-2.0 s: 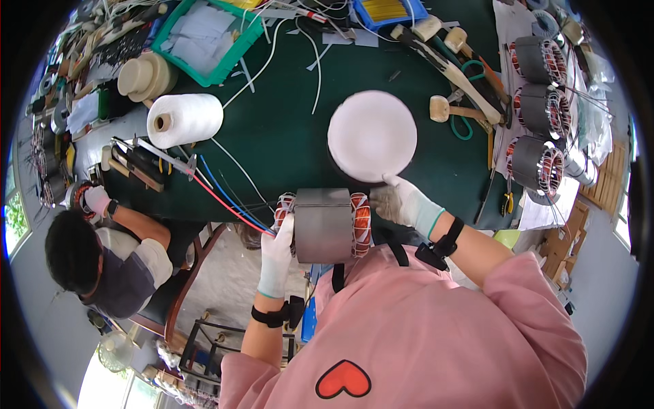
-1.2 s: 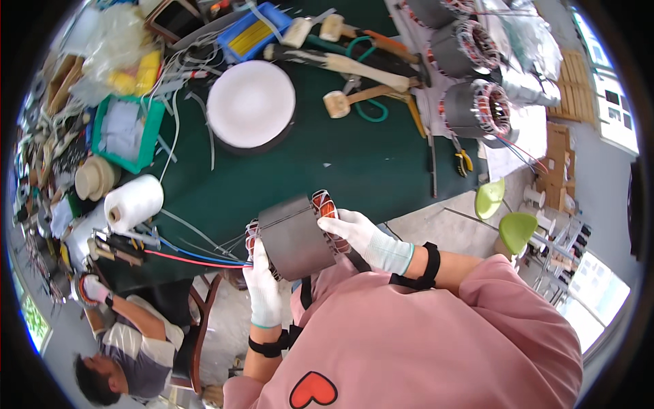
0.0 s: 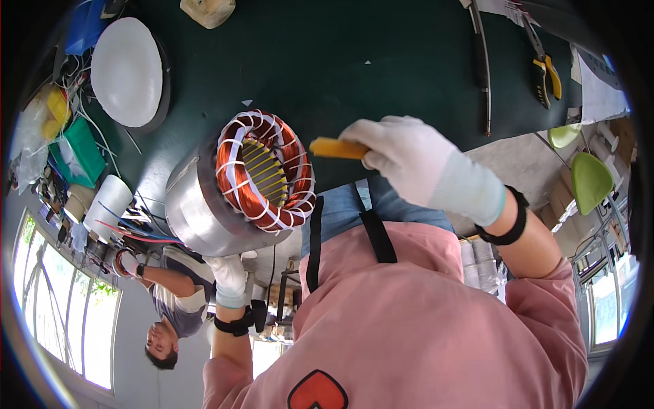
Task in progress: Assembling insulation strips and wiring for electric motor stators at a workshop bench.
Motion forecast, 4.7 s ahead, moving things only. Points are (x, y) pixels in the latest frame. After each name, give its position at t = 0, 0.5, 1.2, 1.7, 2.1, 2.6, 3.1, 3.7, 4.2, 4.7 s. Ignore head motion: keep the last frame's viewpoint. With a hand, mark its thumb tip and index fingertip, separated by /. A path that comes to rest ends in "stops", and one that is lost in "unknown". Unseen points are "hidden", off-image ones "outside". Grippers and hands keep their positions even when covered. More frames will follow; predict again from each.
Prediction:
copper-wound stator with lead wires: (237, 186) (234, 178) (212, 157) (217, 154) (237, 144) (233, 145) (226, 152) (236, 149) (233, 149) (230, 157)
flat yellow stick tool: (339, 149) (294, 141) (273, 128) (274, 125) (303, 75) (336, 30) (336, 30) (325, 44) (317, 55) (322, 69)
left hand: (223, 256)/(210, 224) (188, 247)/(184, 220) (188, 244)/(177, 210) (194, 232)/(200, 207) (197, 208)/(204, 183) (203, 210)/(213, 170) (208, 212)/(222, 188) (219, 205)/(222, 192) (202, 216)/(207, 174) (209, 222)/(206, 201)
right hand: (366, 154)/(354, 139) (312, 151)/(300, 124) (285, 132)/(292, 119) (288, 129)/(294, 118) (308, 86)/(323, 89) unknown

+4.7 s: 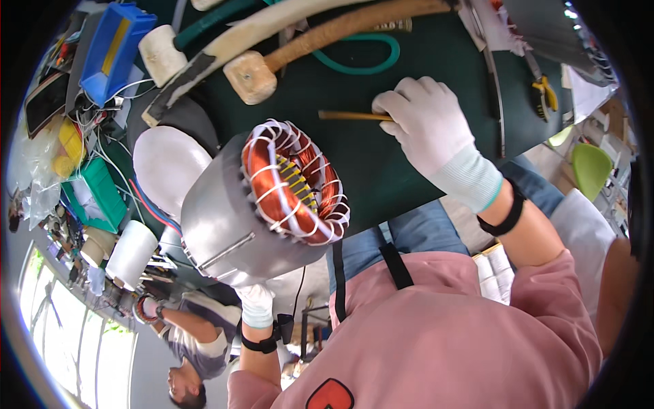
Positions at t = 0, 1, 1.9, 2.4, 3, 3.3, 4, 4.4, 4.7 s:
copper-wound stator with lead wires: (262, 202) (251, 204) (264, 219) (244, 209) (234, 203) (253, 195) (251, 209) (261, 209) (309, 241)
flat yellow stick tool: (358, 117) (305, 160) (323, 170) (303, 173) (333, 166) (338, 158) (350, 215) (347, 222) (377, 262)
left hand: (247, 268)/(240, 247) (214, 277)/(210, 236) (242, 298)/(230, 267) (225, 285)/(219, 259) (202, 281)/(210, 251) (188, 274)/(195, 242) (118, 200)/(94, 195) (252, 290)/(237, 261) (281, 303)/(271, 285)
right hand: (391, 122)/(388, 109) (331, 166)/(326, 140) (344, 175)/(347, 162) (342, 181)/(329, 170) (333, 173)/(341, 168) (337, 174)/(341, 174) (329, 250)/(324, 202) (332, 258)/(329, 218) (362, 284)/(364, 253)

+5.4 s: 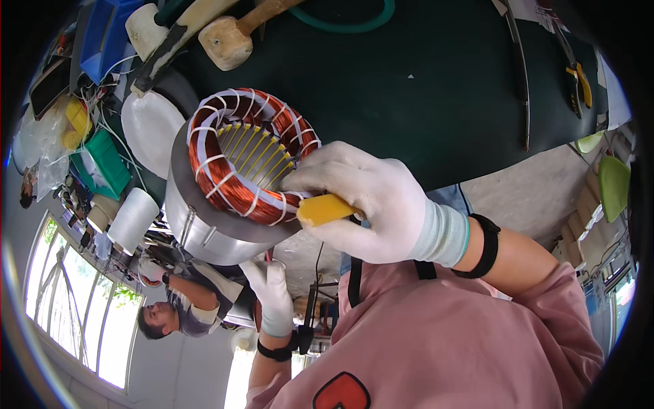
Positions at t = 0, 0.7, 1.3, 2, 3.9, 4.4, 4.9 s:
copper-wound stator with lead wires: (240, 177) (242, 176) (233, 173) (267, 193) (238, 158) (245, 193) (274, 176)
flat yellow stick tool: (327, 210) (354, 202) (338, 203) (373, 223) (325, 42) (364, 22) (396, 9)
left hand: (270, 257)/(253, 236) (250, 241)/(237, 214) (222, 245)/(218, 216) (241, 281)/(232, 242) (229, 238)/(226, 215) (292, 272)/(265, 257) (259, 213)/(273, 215)
right hand: (316, 226)/(296, 188) (307, 228)/(305, 177) (290, 227)/(288, 174) (335, 252)/(331, 200) (292, 71)/(267, 27) (223, 131)/(181, 81) (322, 160)/(327, 140)

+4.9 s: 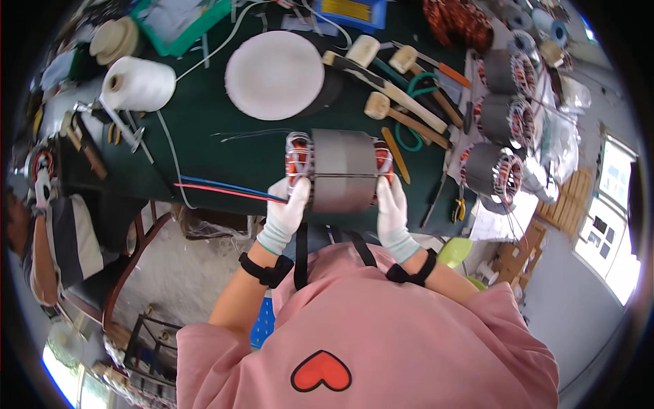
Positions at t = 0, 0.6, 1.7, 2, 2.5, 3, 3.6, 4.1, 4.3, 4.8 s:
copper-wound stator with lead wires: (340, 170) (392, 176) (432, 218) (456, 256) (468, 280) (480, 277) (416, 196) (412, 198) (416, 200) (412, 195)
wooden handle with black tape: (388, 88) (388, 88) (388, 88) (388, 88) (388, 88) (388, 88) (367, 77) (401, 143) (416, 152) (402, 91)
left hand: (304, 181)/(307, 190) (412, 194)/(396, 199) (425, 230)/(426, 225) (450, 245)/(448, 236) (480, 255)/(472, 248) (457, 274)/(473, 258) (393, 209)/(388, 190) (388, 196)/(350, 183) (385, 194)/(343, 183) (345, 175)/(317, 161)
right hand: (381, 178)/(374, 174) (420, 179)/(415, 170) (438, 249)/(431, 244) (438, 253)/(430, 248) (437, 257)/(429, 253) (431, 233)/(422, 228) (383, 97)/(384, 75) (442, 146)/(425, 119) (453, 154)/(433, 129) (430, 121)/(423, 86)

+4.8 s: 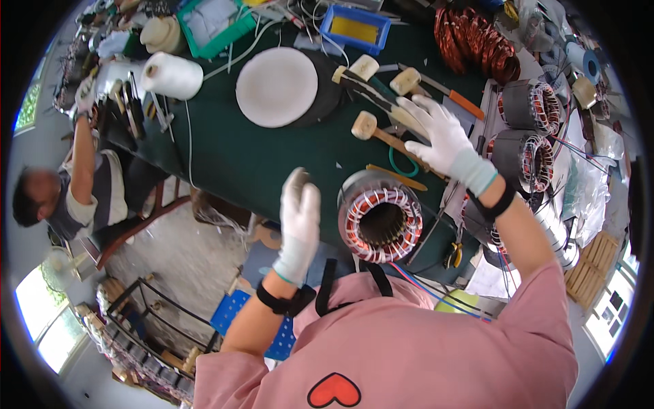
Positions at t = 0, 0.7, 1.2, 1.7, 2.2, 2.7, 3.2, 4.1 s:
copper-wound stator with lead wires: (380, 217) (380, 217) (380, 217) (380, 217) (380, 217) (380, 217) (380, 217) (467, 304)
white round disc: (276, 87) (538, 161) (541, 365) (540, 340) (545, 274) stops
left hand: (315, 185)/(297, 169) (404, 176)/(402, 146) (489, 370)/(492, 371) (533, 318)/(535, 307) (518, 307)/(521, 294) (503, 319)/(506, 310) (342, 255)/(322, 235) (451, 293)/(445, 286)
right hand: (415, 142)/(406, 102) (471, 310)/(466, 289) (522, 347)/(520, 335) (520, 338)/(520, 318) (528, 275)/(526, 272) (507, 286)/(503, 286) (439, 279)/(432, 269) (467, 286)/(451, 282)

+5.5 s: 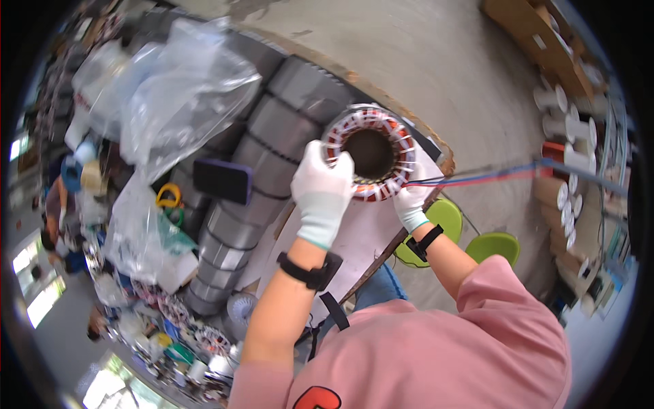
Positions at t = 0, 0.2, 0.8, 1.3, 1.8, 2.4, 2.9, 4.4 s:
copper-wound stator with lead wires: (369, 151) (376, 152) (361, 170) stops
wooden handle with black tape: (203, 331) (203, 331) (203, 331) (203, 331) (206, 330) (209, 344) stops
clear plastic bag: (138, 230) (138, 230) (138, 230) (138, 230) (138, 230) (138, 230) (138, 230) (126, 199)
left hand: (342, 154)/(331, 157) (343, 170)/(328, 162) (296, 364)/(297, 359) (296, 384)/(298, 379) (214, 357)/(209, 355) (221, 362)/(209, 359) (207, 357)/(197, 352) (195, 343)/(189, 340)
right hand: (396, 174)/(404, 157) (410, 160)/(413, 148) (353, 319)/(349, 318) (275, 351)/(273, 347) (217, 343)/(202, 340) (212, 359)/(209, 356) (157, 373)/(156, 367) (114, 373)/(106, 367)

